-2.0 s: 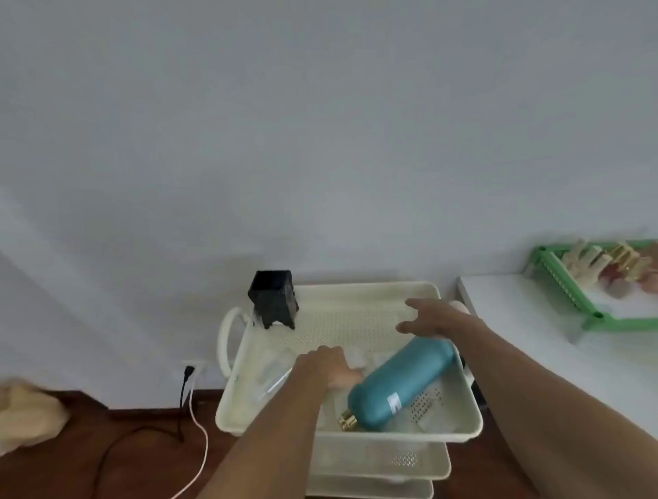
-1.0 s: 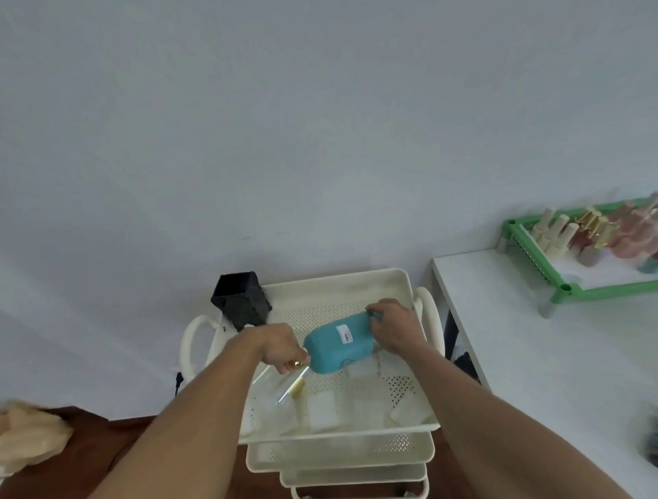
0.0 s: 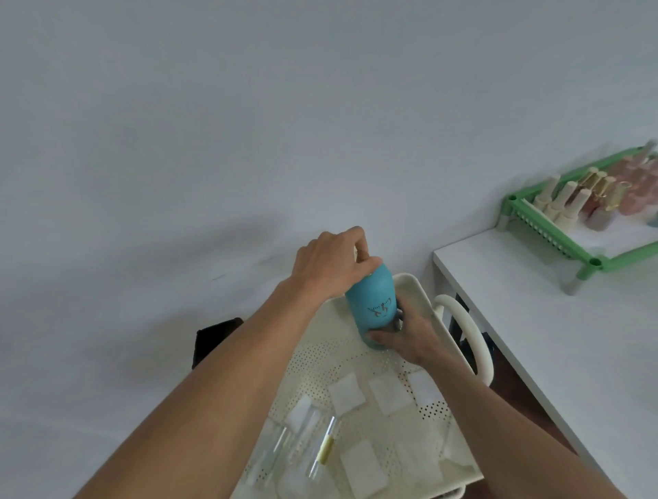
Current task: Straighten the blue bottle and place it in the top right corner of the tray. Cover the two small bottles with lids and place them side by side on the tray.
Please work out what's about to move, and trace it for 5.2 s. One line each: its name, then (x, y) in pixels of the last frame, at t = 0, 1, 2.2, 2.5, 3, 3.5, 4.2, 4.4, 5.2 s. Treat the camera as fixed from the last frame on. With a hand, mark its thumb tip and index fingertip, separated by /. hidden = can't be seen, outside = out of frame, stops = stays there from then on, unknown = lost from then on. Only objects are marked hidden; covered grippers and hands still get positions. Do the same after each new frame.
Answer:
small clear bottle with white lid: (317, 443) (305, 447) (327, 342) stops
small clear bottle with white lid: (269, 453) (269, 453) (269, 453) (269, 453) (269, 453) (264, 445) (279, 419) (275, 396) (297, 358)
left hand: (378, 257)/(361, 255) (304, 489)/(282, 438) (336, 341)/(325, 315) (340, 343)/(330, 314) (286, 372)/(272, 340) (254, 473)/(231, 430) (260, 459)/(244, 416) (266, 414)/(252, 382) (305, 351)/(285, 330)
right hand: (368, 336)/(380, 297) (319, 408)/(323, 402) (331, 364)/(344, 345) (334, 362)/(347, 348) (336, 374)/(353, 351) (275, 427)/(278, 404) (288, 424)/(291, 400) (291, 410)/(300, 372) (303, 397)/(309, 359)

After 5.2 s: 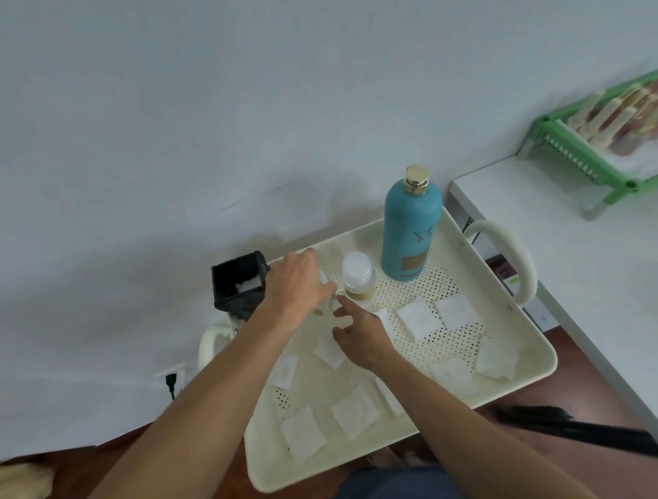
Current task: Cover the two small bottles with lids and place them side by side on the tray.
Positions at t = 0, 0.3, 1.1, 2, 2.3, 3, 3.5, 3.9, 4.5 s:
blue bottle with gold cap: (411, 227) (411, 227) (411, 227) (434, 203) stops
small clear bottle with white lid: (358, 276) (358, 276) (357, 274) (387, 236) stops
small clear bottle with white lid: (325, 291) (323, 288) (316, 289) (316, 289) (316, 289) (316, 289) (321, 291) (346, 272) (359, 246)
left hand: (337, 283)/(312, 263) (339, 281)/(307, 261) (382, 305)/(350, 278) (399, 249)/(373, 246) (401, 248)/(373, 245) (331, 326)/(329, 324) (300, 302)/(309, 298) (328, 280)/(331, 282) (345, 251)/(352, 256)
right hand: (334, 328)/(336, 292) (345, 327)/(342, 297) (406, 267)/(434, 240) (417, 245)/(434, 240) (416, 245)/(433, 240) (384, 279)/(387, 275) (337, 300)/(339, 298) (364, 284)/(358, 284) (375, 253)/(369, 264)

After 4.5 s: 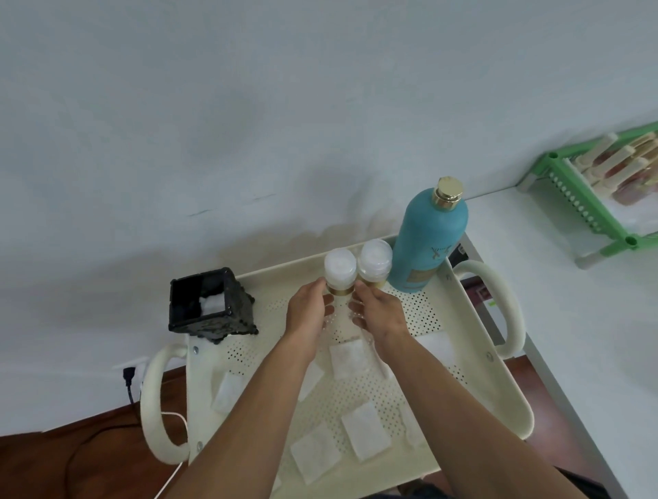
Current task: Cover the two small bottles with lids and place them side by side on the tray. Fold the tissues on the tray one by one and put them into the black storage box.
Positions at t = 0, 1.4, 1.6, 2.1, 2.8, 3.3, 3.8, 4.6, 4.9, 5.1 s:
white square tissue: (229, 393) (229, 393) (256, 411) (240, 391) (136, 374) (174, 303) (206, 301) stops
white square tissue: (311, 379) (311, 379) (291, 389) (244, 315) (185, 309) hidden hidden hidden hidden hidden
left hand: (324, 276)/(332, 282) (231, 403)/(225, 377) (233, 402)/(233, 395) (222, 372)/(227, 368) (124, 353)/(122, 360) (164, 284)/(160, 288) (183, 288)/(186, 286) (207, 355)/(207, 343) (249, 439)/(244, 415) (251, 454)/(246, 435)
right hand: (356, 281)/(349, 290) (312, 369)/(316, 362) (311, 366)/(313, 370) (268, 299)/(272, 305) (212, 298)/(217, 293) (216, 311)/(216, 268) (217, 307)/(218, 264) (256, 359)/(253, 319) (297, 420)/(292, 392) (306, 446)/(304, 426)

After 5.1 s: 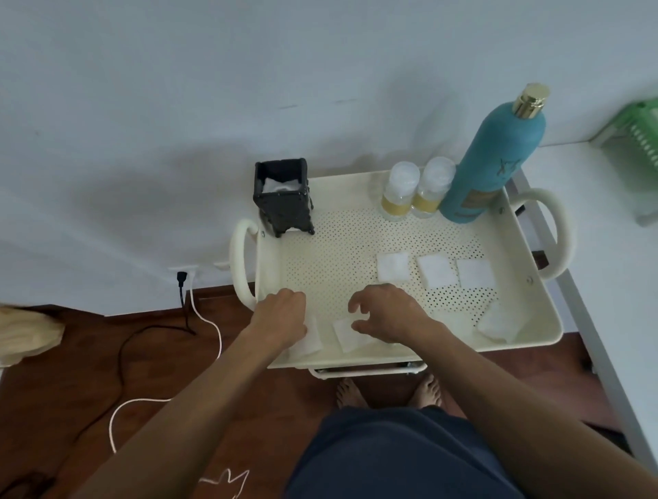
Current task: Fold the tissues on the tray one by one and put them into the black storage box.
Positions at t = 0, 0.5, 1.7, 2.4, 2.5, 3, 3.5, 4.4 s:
white square tissue: (393, 268) (393, 268) (393, 268) (393, 268) (393, 268) (393, 268) (393, 268) (368, 207)
white square tissue: (306, 339) (311, 303) (255, 182) (289, 187) (289, 188) (281, 183) stops
white square tissue: (350, 333) (350, 305) (281, 183) hidden hidden hidden hidden hidden
white square tissue: (398, 328) (398, 328) (398, 328) (398, 328) (398, 328) (398, 328) (398, 328) (371, 269)
left hand: (301, 322)/(298, 309) (302, 289)/(305, 288) (238, 174)/(247, 169) (282, 183)/(281, 175) (282, 182)/(281, 178) (282, 175)/(274, 161) (398, 298)/(392, 277) (368, 265)/(369, 255)
right hand: (350, 321)/(349, 309) (358, 293)/(355, 297) (286, 169)/(286, 155) (292, 188)/(297, 154) (293, 188)/(298, 154) (325, 186)/(326, 155) (382, 248)/(381, 229) (368, 197)/(366, 197)

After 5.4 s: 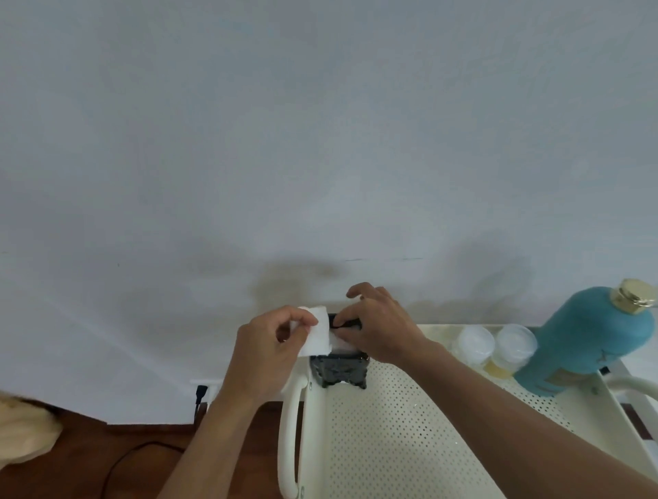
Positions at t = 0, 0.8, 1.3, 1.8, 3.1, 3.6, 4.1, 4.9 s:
white square tissue: (545, 495) (545, 495) (545, 495) (545, 495) (554, 481) (505, 394) (347, 336) hidden
white square tissue: (314, 331) (344, 329) (346, 341) (347, 342) (347, 342) (347, 342) hidden hidden
white square tissue: outside outside outside outside outside (470, 452) (317, 372) (345, 334)
left hand: (306, 325)/(318, 327) (344, 316)/(348, 308) (343, 334)/(341, 328) (349, 322)/(347, 313) outside (459, 450)/(466, 447) (305, 368)/(324, 369) (343, 330)/(345, 325)
right hand: (336, 327)/(329, 322) (352, 349)/(350, 305) (354, 350)/(352, 306) (401, 340)/(396, 307) (539, 469)/(535, 464) (481, 380)/(482, 375) (351, 326)/(352, 324) (357, 351)/(357, 315)

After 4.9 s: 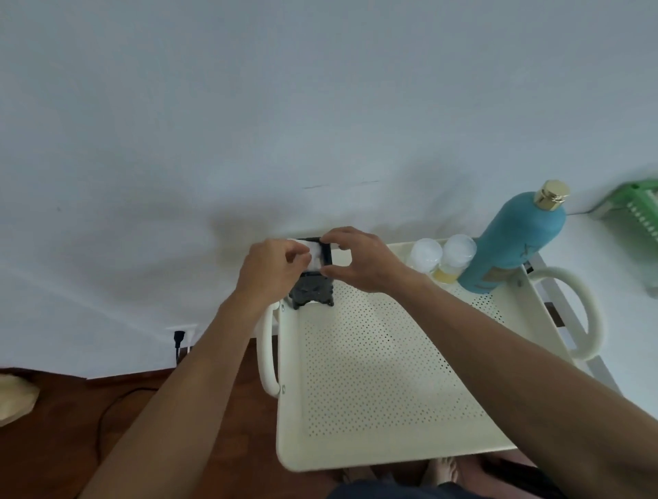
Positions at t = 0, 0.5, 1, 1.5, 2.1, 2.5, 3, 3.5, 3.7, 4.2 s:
white square tissue: hidden hidden (512, 357) (512, 356) (511, 356) (464, 319) (348, 252) (293, 258) (304, 255) hidden
white square tissue: (532, 410) (532, 410) (532, 410) (532, 410) (529, 405) (461, 355) (331, 309) (281, 282) (282, 268) (309, 256)
left hand: (308, 251)/(309, 248) (302, 243)/(298, 237) (432, 338)/(424, 325) (531, 404)/(509, 385) (518, 401)/(511, 399) (449, 363)/(450, 360) (320, 304)/(334, 305) (283, 281)/(282, 285) (276, 261)/(274, 258) (308, 249)/(306, 250)
right hand: (322, 269)/(321, 238) (343, 263)/(342, 236) (464, 304)/(464, 282) (499, 342)/(495, 325) (503, 338)/(496, 334) (458, 297)/(456, 296) (341, 235)/(342, 234) (299, 251)/(295, 250) (313, 240)/(306, 239) (320, 270)/(318, 237)

